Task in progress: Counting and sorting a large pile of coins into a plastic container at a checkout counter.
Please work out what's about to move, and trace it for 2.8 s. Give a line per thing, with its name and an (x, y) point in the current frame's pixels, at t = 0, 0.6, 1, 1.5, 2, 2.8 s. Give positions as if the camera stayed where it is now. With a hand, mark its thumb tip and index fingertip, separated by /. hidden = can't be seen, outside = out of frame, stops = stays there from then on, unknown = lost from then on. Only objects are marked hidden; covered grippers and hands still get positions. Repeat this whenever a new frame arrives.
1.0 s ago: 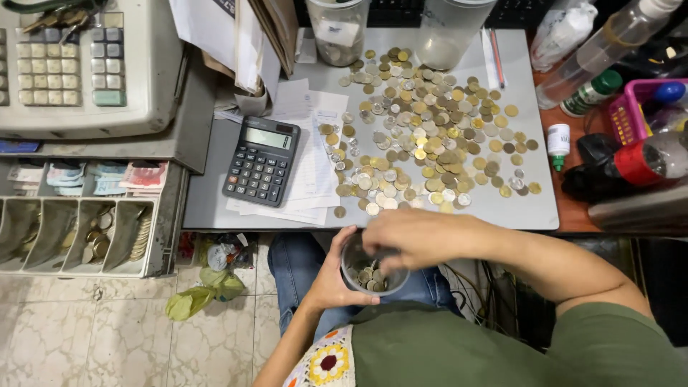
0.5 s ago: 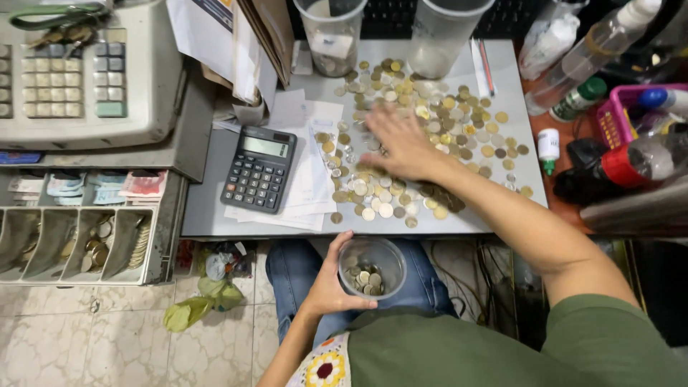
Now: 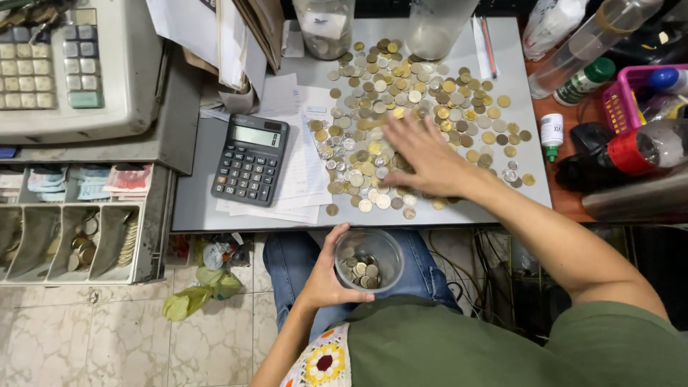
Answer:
clear plastic cup with coins: (368, 260) (361, 261) (350, 256) (339, 248) (337, 248) (314, 273)
red pencil: (488, 47) (490, 35) (513, 19) (309, 143) (301, 147) (416, 109)
left hand: (369, 299)/(345, 223) (366, 300)/(340, 224) (358, 292)/(322, 213) (349, 281)/(303, 201) (346, 281)/(309, 204) (326, 311)/(279, 233)
right hand: (378, 185)/(379, 129) (491, 41)/(487, 43) (504, 48)/(508, 48) (303, 145)/(305, 151) (301, 154)/(304, 161) (398, 112)/(422, 129)

